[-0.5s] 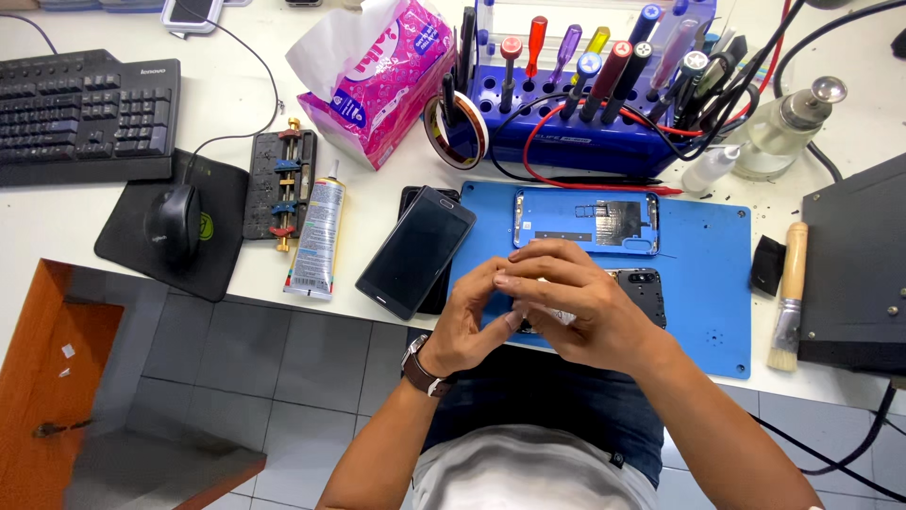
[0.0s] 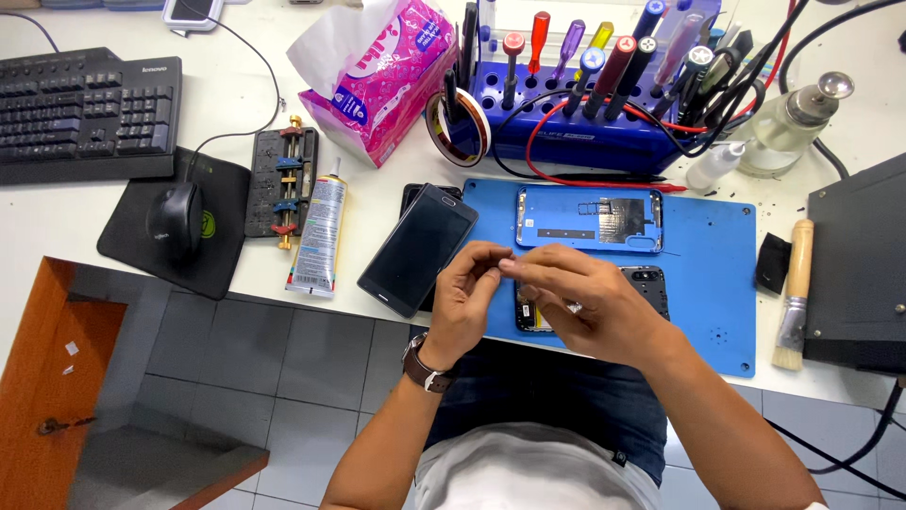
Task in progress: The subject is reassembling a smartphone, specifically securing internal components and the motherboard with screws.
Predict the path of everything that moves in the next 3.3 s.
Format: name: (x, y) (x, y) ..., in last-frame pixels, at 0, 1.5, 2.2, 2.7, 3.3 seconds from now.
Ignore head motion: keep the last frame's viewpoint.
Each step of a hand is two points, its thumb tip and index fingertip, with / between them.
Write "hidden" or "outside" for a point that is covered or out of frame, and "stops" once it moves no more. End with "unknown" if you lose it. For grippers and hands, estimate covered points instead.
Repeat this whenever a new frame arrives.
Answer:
right hand: (529, 290)/(503, 280) (530, 288)/(503, 257) (514, 298)/(487, 270) (518, 294)/(491, 269) (518, 285)/(503, 254)

